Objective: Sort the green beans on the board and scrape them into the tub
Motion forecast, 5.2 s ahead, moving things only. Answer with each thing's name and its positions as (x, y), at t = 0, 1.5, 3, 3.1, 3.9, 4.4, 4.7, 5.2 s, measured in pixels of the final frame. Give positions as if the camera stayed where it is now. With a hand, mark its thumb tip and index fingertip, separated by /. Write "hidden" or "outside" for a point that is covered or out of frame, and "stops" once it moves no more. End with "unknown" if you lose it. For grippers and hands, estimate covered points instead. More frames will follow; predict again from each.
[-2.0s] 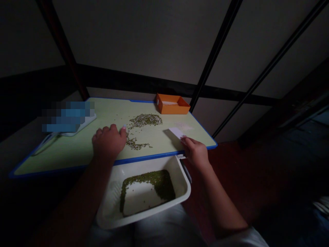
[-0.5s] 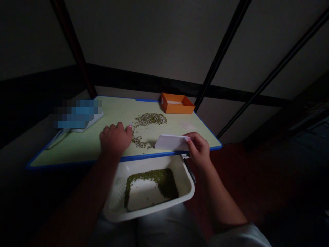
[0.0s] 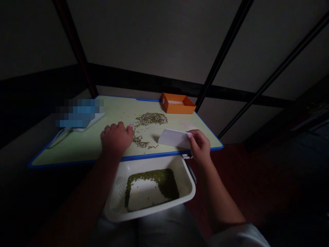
white plastic scraper card: (175, 139) (173, 140) (171, 140) (172, 141) (167, 144) (163, 142) (162, 141) (161, 140)
right hand: (188, 134)/(186, 137) (187, 134)/(185, 137) (184, 135)/(183, 138) (185, 135)/(184, 139) (179, 137)/(178, 140) (175, 136)/(175, 138) (173, 135)/(173, 137) (172, 133)/(172, 136)

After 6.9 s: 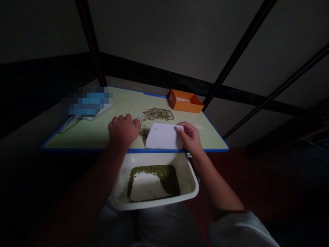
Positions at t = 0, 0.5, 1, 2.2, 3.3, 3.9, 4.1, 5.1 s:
white plastic scraper card: (164, 136) (165, 137) (161, 143) (178, 140) (177, 143) (168, 153) (170, 151) (172, 144)
right hand: (174, 127)/(175, 130) (176, 127)/(177, 130) (174, 142)/(172, 144) (192, 138)/(189, 141) (192, 142)/(189, 144) (184, 164)/(177, 164) (185, 162)/(178, 160) (185, 151)/(178, 150)

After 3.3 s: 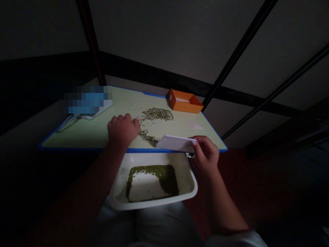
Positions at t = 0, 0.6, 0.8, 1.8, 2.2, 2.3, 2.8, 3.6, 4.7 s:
white plastic scraper card: (176, 143) (167, 153) (169, 151) (172, 144) (165, 142) (165, 142) (176, 138) (181, 133) (176, 152)
right hand: (191, 142)/(188, 144) (183, 164)/(176, 164) (184, 162)/(177, 160) (184, 152)/(177, 150) (175, 153)/(170, 151) (175, 153)/(170, 151) (184, 148)/(179, 145) (191, 141)/(185, 136) (191, 155)/(185, 156)

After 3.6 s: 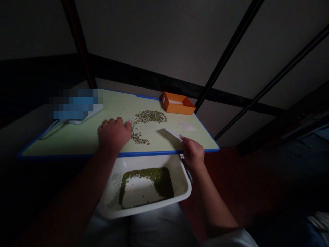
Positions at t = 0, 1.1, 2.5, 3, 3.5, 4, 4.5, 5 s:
white plastic scraper card: (174, 135) (169, 154) (182, 130) stops
left hand: (129, 122)/(121, 123) (127, 123)/(120, 125) (124, 125)/(118, 126) stops
right hand: (184, 142)/(178, 138) (184, 157)/(178, 158) (196, 129)/(193, 134) (195, 129)/(194, 135) (195, 130)/(195, 137) (197, 130)/(195, 137) stops

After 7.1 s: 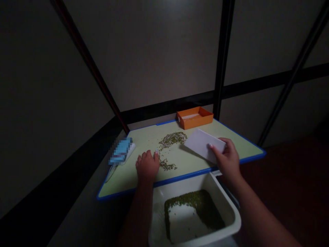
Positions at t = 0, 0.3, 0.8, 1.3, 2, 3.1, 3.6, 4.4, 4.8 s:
white plastic scraper card: (204, 145) (200, 147) (191, 148) (191, 150) (190, 154) (191, 153) (191, 156) (190, 155) (191, 158)
right hand: (209, 145)/(216, 142) (207, 144)/(211, 139) (195, 143)/(196, 137) (193, 145)/(193, 139) (193, 149)/(193, 142) (193, 148)/(193, 141) (192, 150)/(193, 143) stops

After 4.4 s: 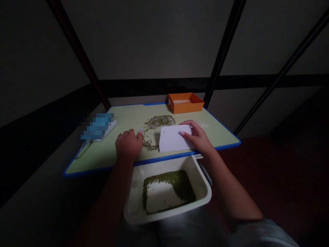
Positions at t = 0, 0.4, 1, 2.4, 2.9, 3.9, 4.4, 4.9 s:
white plastic scraper card: (175, 138) (176, 141) (176, 140) (171, 163) (170, 160) (185, 132) (183, 139) (174, 134)
right hand: (179, 133)/(181, 126) (178, 135)/(180, 128) (179, 134)/(181, 127) (186, 170)/(176, 169) (184, 170)/(174, 165) (194, 140)/(185, 135) (191, 143)/(189, 144) (180, 131)/(186, 133)

